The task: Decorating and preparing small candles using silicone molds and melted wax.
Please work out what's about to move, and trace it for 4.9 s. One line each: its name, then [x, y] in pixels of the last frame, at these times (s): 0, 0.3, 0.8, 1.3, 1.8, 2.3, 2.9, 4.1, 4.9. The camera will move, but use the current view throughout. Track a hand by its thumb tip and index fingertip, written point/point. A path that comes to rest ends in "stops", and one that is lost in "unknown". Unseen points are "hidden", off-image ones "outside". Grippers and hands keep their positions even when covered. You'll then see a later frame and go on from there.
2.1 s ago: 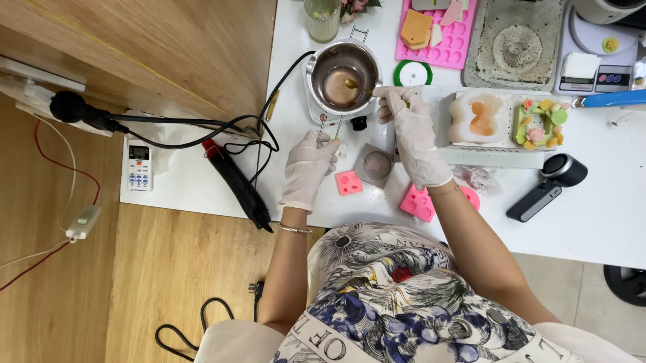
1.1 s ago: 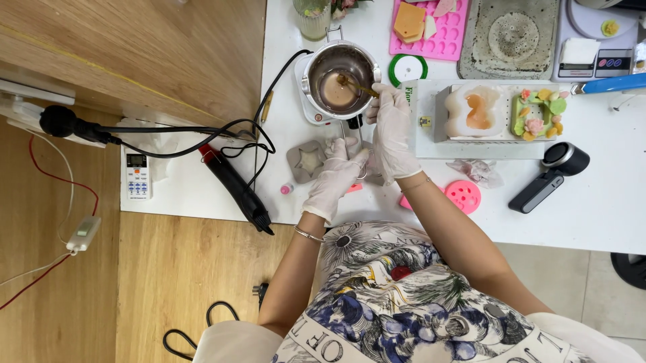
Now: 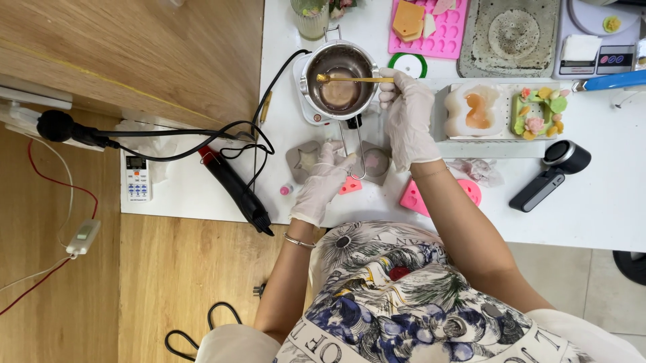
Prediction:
steel melting pot with wire handle: [339, 80] [340, 81] [353, 78] [353, 78] [353, 78] [353, 78] [343, 78] stops
long gold spoon: [357, 80] [399, 78] [530, 122] [534, 113] [383, 81] [377, 77] [360, 76] [527, 113] [375, 78]
left hand: [353, 158]/[341, 145] [349, 160]/[323, 136] [605, 251]/[629, 300] [594, 205]/[610, 220] [559, 179]/[566, 175] [497, 148]/[498, 135] [373, 149]/[343, 139] [367, 148]/[356, 140] [371, 144]/[357, 135]
right hand: [398, 72]/[384, 72] [456, 76]/[439, 74] [598, 136]/[576, 127] [576, 147]/[561, 131] [417, 80]/[405, 73] [411, 69]/[398, 68] [401, 70]/[387, 69] [567, 143]/[558, 126] [402, 75]/[391, 71]

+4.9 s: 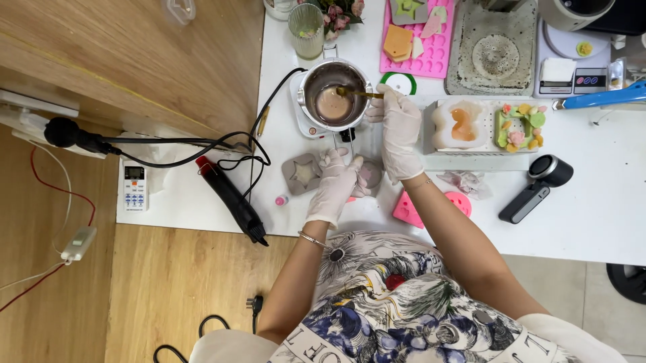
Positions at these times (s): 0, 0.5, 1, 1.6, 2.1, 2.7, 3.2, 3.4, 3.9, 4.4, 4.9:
steel melting pot with wire handle: [335, 95] [334, 92] [332, 93] [333, 93] [333, 95] [331, 93] [334, 93] [335, 92] [330, 89] [320, 87] [317, 90]
long gold spoon: [363, 94] [357, 90] [444, 102] [502, 134] [430, 106] [366, 103] [366, 105] [366, 104] [366, 100] [363, 91] [358, 94]
left hand: [360, 158]/[346, 149] [359, 157]/[346, 149] [357, 161]/[345, 150] [357, 160]/[346, 153] [353, 148]/[364, 152] [351, 148]/[358, 151] [351, 148]/[356, 152] [351, 148]/[356, 152] [337, 146]/[343, 148] [321, 148]/[330, 148] [318, 146]/[323, 152]
right hand: [390, 92]/[379, 88] [398, 89]/[384, 87] [502, 113]/[482, 105] [547, 159]/[534, 143] [473, 126]/[462, 111] [387, 105]/[382, 102] [390, 108]/[383, 104] [392, 107]/[384, 103] [393, 101]/[388, 95] [400, 91]/[391, 85] [394, 82]/[382, 82]

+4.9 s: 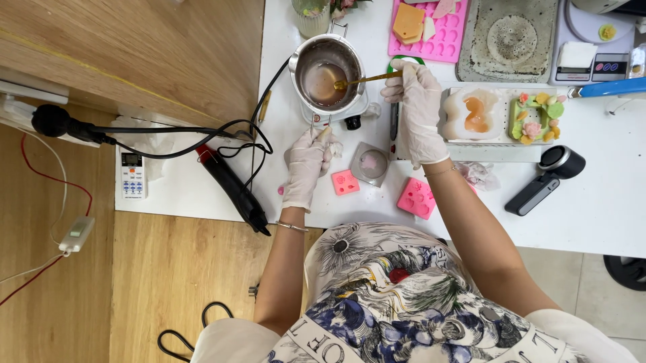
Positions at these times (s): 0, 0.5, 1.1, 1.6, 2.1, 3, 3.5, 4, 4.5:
long gold spoon: [369, 79] [368, 79] [361, 83] [390, 75] [503, 104] [531, 121] [373, 77] [365, 86] [373, 76]
right hand: [408, 66]/[395, 66] [402, 59]/[389, 62] [405, 68]/[391, 70] [449, 62]/[432, 65] [570, 107]/[553, 104] [604, 143]/[583, 134] [415, 64]/[400, 64] [410, 72]/[395, 74] [427, 65]/[408, 66]

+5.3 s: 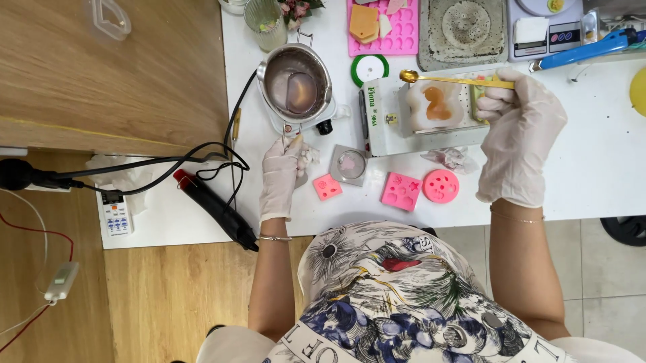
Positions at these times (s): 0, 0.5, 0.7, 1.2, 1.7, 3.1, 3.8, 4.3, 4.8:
long gold spoon: [457, 81] [488, 103] [487, 106] [388, 77] [338, 86] [416, 74] [492, 111] [478, 92] [339, 82]
right hand: [523, 77]/[507, 74] [554, 105]/[535, 99] [548, 114]/[530, 106] [454, 65]/[433, 63] [370, 68]/[359, 70] [485, 63]/[465, 62] [557, 110]/[539, 106] [553, 100]/[531, 94] [374, 63]/[361, 66]

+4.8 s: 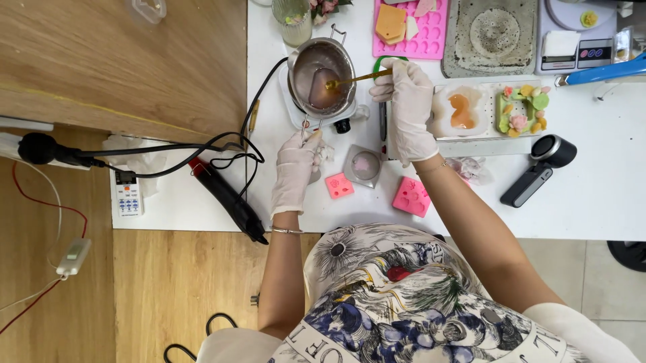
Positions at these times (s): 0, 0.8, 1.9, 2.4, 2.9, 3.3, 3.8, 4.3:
long gold spoon: [360, 79] [360, 84] [492, 107] [507, 120] [447, 95] [362, 89] [354, 94] [359, 83]
right hand: [398, 62]/[384, 64] [406, 71]/[391, 73] [556, 111]/[537, 104] [571, 131]/[551, 124] [512, 101]/[494, 94] [396, 79]/[385, 76] [395, 84]/[381, 86] [410, 75]/[393, 75]

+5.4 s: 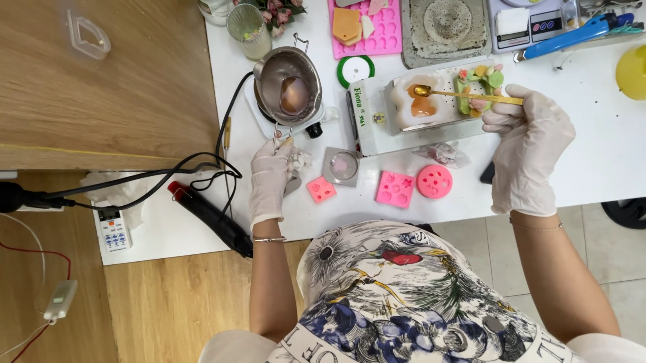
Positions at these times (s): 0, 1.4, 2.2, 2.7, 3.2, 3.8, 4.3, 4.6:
long gold spoon: [468, 96] [325, 92] [328, 87] [362, 79] [456, 94] [463, 99] [340, 92] [325, 96]
right hand: [533, 96]/[512, 92] [356, 78]/[347, 78] [373, 72]/[359, 74] [419, 64]/[402, 64] [516, 95]/[498, 88] [509, 118]/[496, 104] [382, 79]/[368, 76] [357, 83]/[346, 83]

